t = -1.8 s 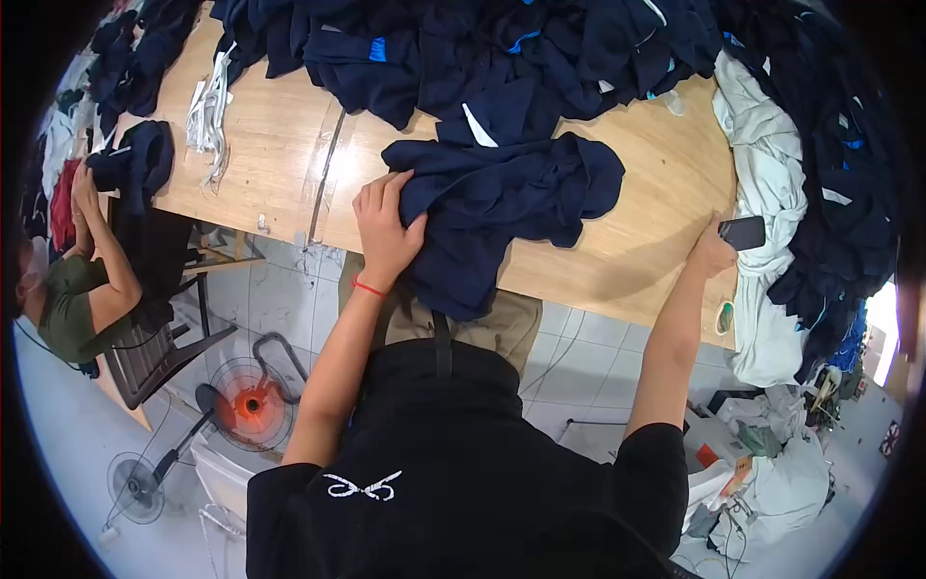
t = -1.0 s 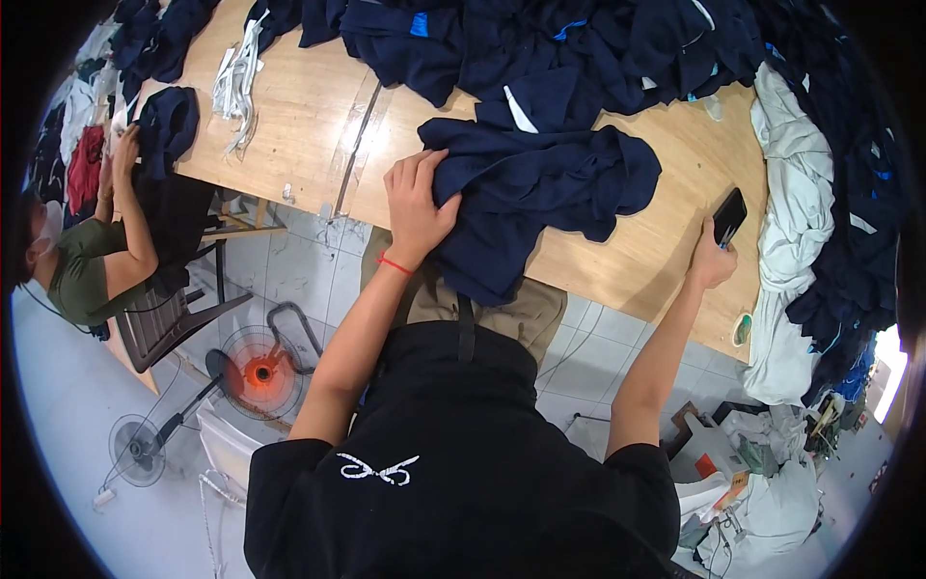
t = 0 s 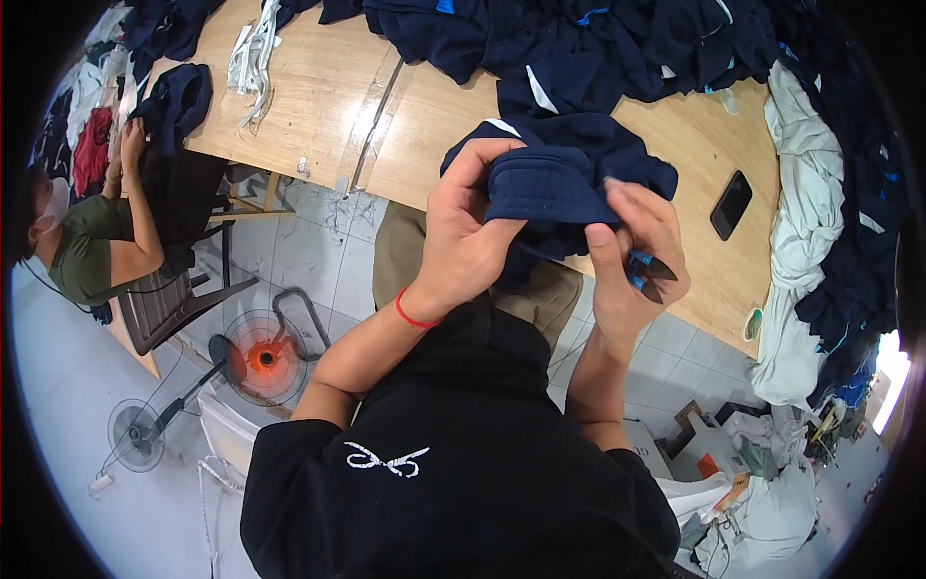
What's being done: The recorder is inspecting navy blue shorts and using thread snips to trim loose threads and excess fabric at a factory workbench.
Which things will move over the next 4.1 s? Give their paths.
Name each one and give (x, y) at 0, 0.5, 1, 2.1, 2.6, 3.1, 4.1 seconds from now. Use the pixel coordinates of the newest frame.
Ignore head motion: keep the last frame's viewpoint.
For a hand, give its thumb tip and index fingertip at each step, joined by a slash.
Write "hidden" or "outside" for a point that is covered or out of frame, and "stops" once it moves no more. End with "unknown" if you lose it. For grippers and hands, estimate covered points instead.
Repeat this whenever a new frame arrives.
navy blue shorts: (557, 185) (558, 206) (510, 195) (515, 194) (523, 203) (295, 357) hidden
blue thread snips: (647, 274) (663, 302) (638, 256) (621, 231) (601, 206) (299, 306) (685, 258)
left hand: (536, 199)/(526, 148) (548, 226)/(535, 161) (445, 217)/(454, 154) (495, 267)/(468, 272) (488, 217)/(469, 170) (265, 408)/(242, 386) (405, 166)/(397, 120)
right hand: (583, 224)/(614, 193) (596, 243)/(624, 224) (571, 181)/(586, 173) (611, 220)/(614, 210) (575, 194)/(621, 170) (306, 323)/(290, 315) (668, 237)/(674, 228)

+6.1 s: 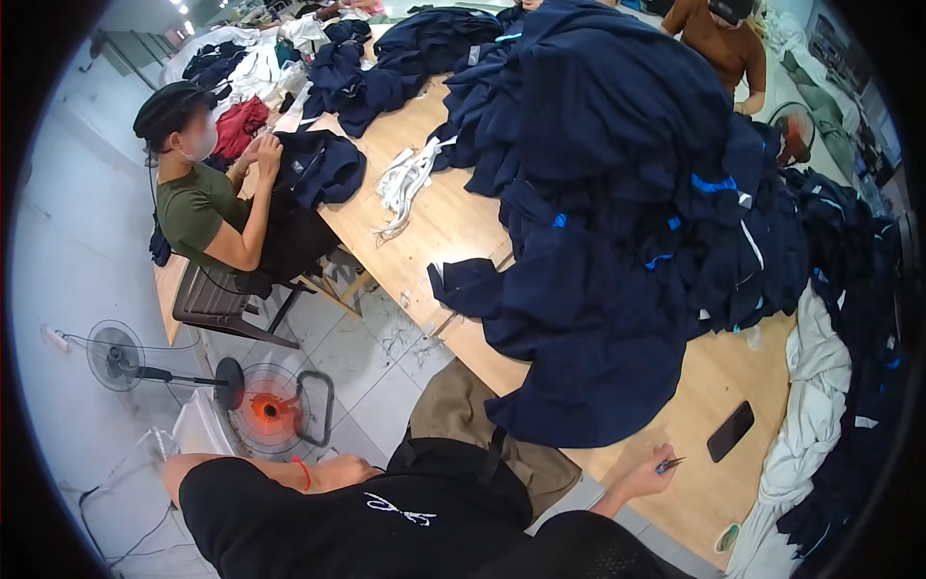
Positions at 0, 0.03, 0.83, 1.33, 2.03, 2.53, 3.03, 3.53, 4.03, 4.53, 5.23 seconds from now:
navy blue shorts: (586, 340) (586, 340) (586, 340) (586, 340) (586, 340) (586, 340) (586, 340) (586, 340) (586, 340) (586, 340) (576, 365)
blue thread snips: (668, 465) (668, 463) (670, 463) (671, 462) (671, 461) (667, 458) (667, 464) (669, 463) (663, 463) (666, 457) (708, 436)
left hand: (369, 491)/(374, 480) (368, 490)/(374, 479) (374, 486)/(374, 478) (378, 487)/(377, 477) (379, 484)/(374, 478) (365, 478)/(370, 467) (367, 486)/(378, 477) (372, 482)/(384, 472) (373, 476)/(383, 468) (515, 391)/(515, 371) (525, 324)/(529, 318)
right hand: (672, 449)/(668, 448) (672, 447)/(668, 446) (671, 447)/(669, 445) (673, 444)/(669, 443) (671, 442)/(668, 443) (668, 440)/(663, 441) (668, 445)/(665, 445) (669, 444)/(667, 444) (664, 445)/(660, 446) (665, 438)/(663, 441) (704, 408)/(700, 404)

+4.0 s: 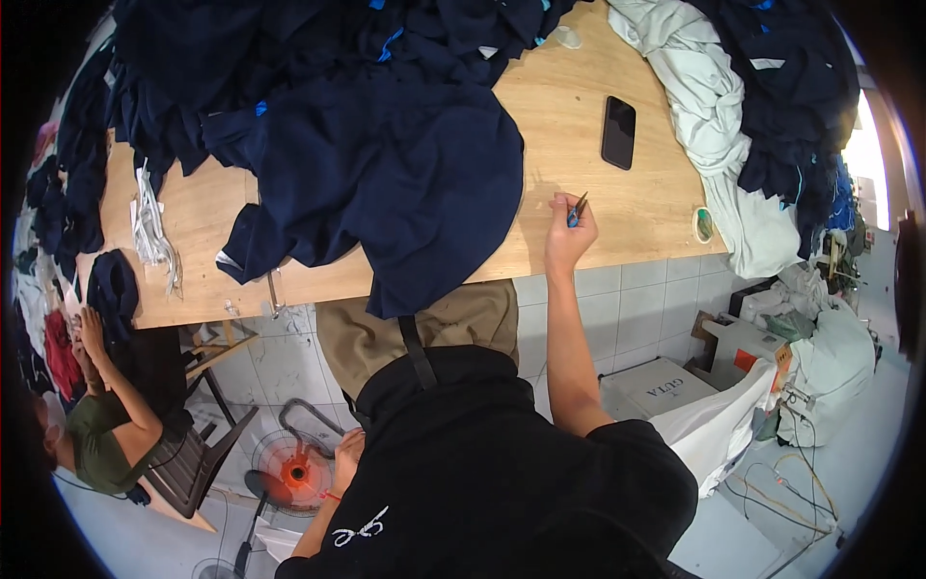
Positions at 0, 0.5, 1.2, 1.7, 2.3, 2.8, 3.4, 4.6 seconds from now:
navy blue shorts: (398, 181) (398, 181) (398, 209) (394, 205) (394, 238) (390, 231) (384, 229) (365, 231)
blue thread snips: (576, 211) (573, 203) (593, 161) (543, 218) (581, 220) (569, 230) (568, 231) (453, 284)
left hand: (379, 451)/(379, 437) (373, 285)/(354, 271) (308, 233)/(309, 222) (409, 248)/(384, 245) (268, 278)/(281, 261) (271, 287)/(278, 262) (349, 304)/(311, 212) (400, 286)/(366, 237)
right hand: (560, 194)/(558, 198) (555, 188)/(556, 192) (563, 138)/(555, 137) (515, 198)/(524, 192) (575, 205)/(560, 208) (556, 216)/(550, 227) (562, 207)/(551, 206) (424, 291)/(448, 271)

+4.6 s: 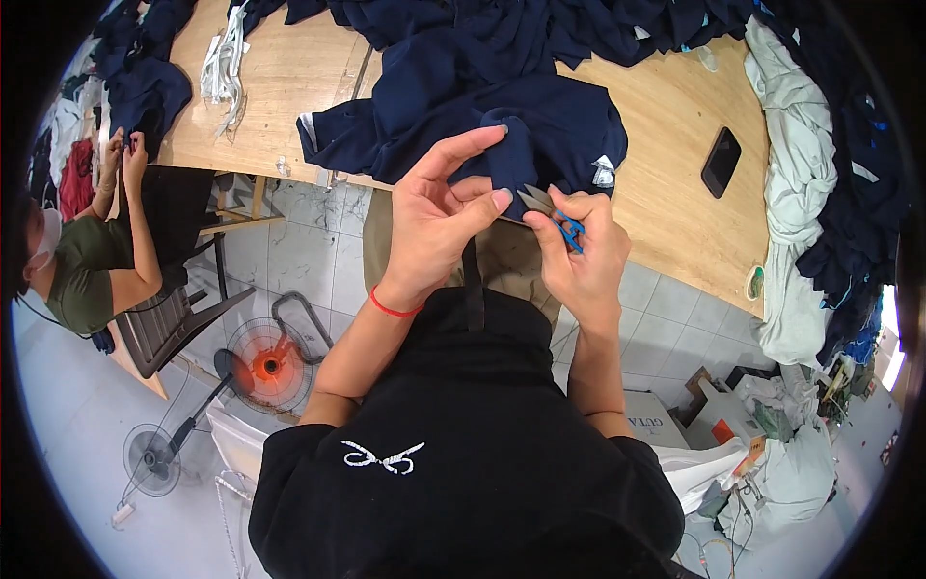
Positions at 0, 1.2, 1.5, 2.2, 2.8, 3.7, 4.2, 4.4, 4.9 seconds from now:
blue thread snips: (557, 219) (627, 218) (670, 215) (651, 220) (600, 246) (577, 230) stops
left hand: (507, 196)/(493, 133) (456, 157)/(438, 94) (459, 200)/(459, 182) (543, 211)/(571, 208) (501, 192)/(521, 180) (527, 201)/(512, 160) (526, 206)/(511, 169) stops
right hand: (525, 214)/(557, 205) (605, 188)/(611, 193) (651, 196)/(651, 190) (603, 190)/(611, 168) (567, 207)/(573, 197) (531, 225)/(569, 206) (534, 219)/(564, 212) stops

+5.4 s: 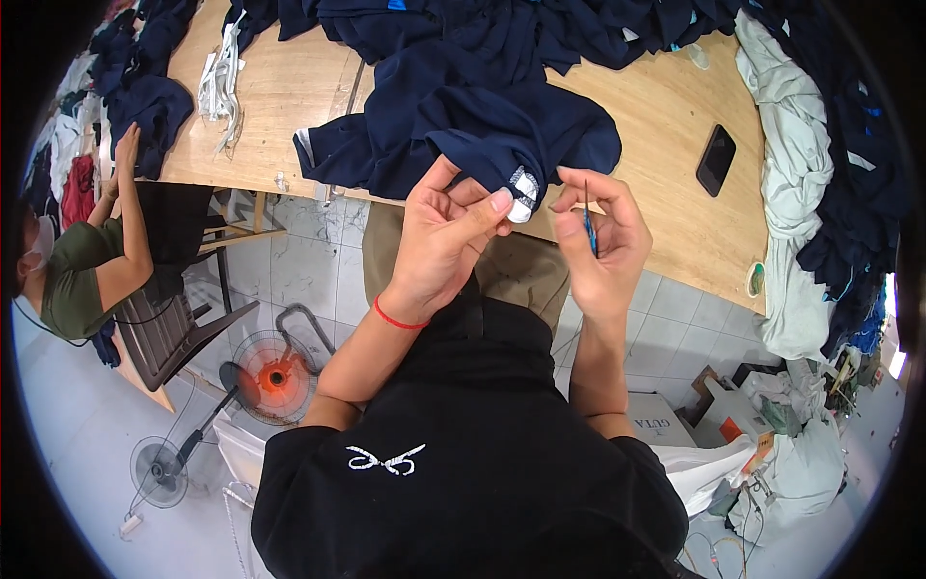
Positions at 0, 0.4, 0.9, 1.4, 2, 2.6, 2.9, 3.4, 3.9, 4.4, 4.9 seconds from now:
navy blue shorts: (470, 127) (471, 127) (485, 137) (497, 145) (534, 170) (545, 171) (520, 186) (523, 175) (523, 170) (535, 155) (538, 152)
blue thread snips: (589, 223) (641, 212) (702, 199) (686, 224) (670, 247) (621, 225) (667, 204) (656, 224) (648, 236) (604, 219) (543, 236)
left hand: (506, 195)/(493, 158) (505, 203)/(492, 172) (498, 202)/(504, 182) (390, 150)/(387, 152) (397, 192)/(389, 182) (442, 195)/(445, 193) (331, 164)/(353, 154) (340, 161)/(356, 123) (439, 168)/(366, 107) (482, 194)/(398, 107) (486, 215)/(403, 120)
right hand: (555, 204)/(568, 177) (605, 190)/(609, 204) (680, 169)/(691, 158) (621, 178)/(634, 162) (656, 227)/(653, 226) (614, 203)/(610, 208) (648, 202)/(645, 212) (658, 202)/(652, 197) (643, 211)/(639, 202) (594, 216)/(584, 200) (509, 228)/(539, 227)

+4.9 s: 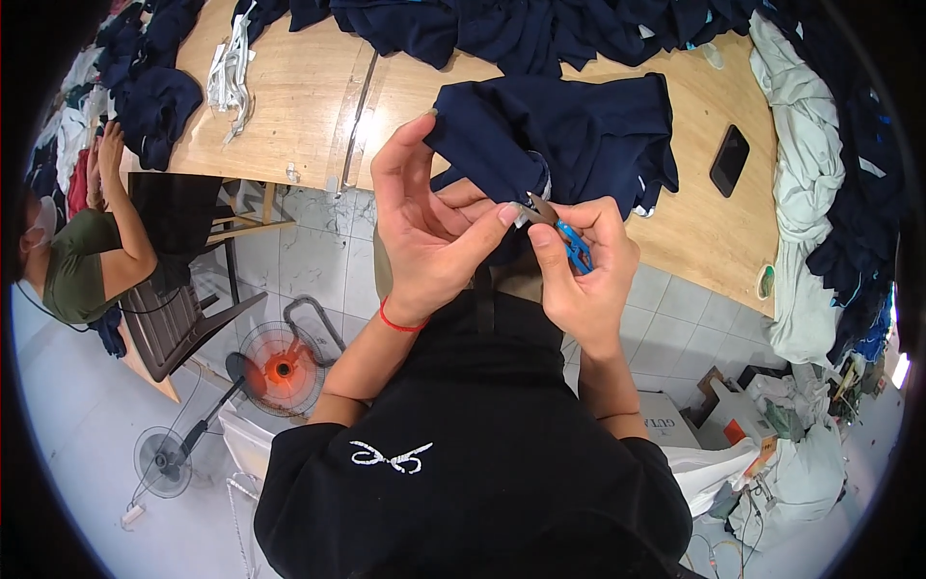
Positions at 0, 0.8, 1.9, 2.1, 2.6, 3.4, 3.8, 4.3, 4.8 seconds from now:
navy blue shorts: (557, 148) (552, 148) (560, 148) (547, 152) (549, 171) (566, 167) (560, 147) (591, 177) (563, 137)
blue thread snips: (561, 233) (577, 193) (613, 181) (620, 178) (606, 186) (792, 223) (591, 181) (740, 202) (594, 193)
left hand: (505, 210)/(422, 111) (500, 189)/(420, 100) (505, 179)/(424, 97) (512, 194)/(475, 107) (461, 173)/(472, 149) (496, 167)/(485, 150) (509, 164)/(510, 130) (495, 197)/(489, 167) (514, 157)/(510, 128)
right hand: (527, 225)/(557, 225) (573, 200)/(576, 207) (567, 178)/(577, 176) (571, 167)/(589, 147) (542, 174)/(556, 138) (772, 171)/(778, 176) (547, 180)/(557, 162) (724, 169)/(729, 165) (529, 194)/(561, 144)

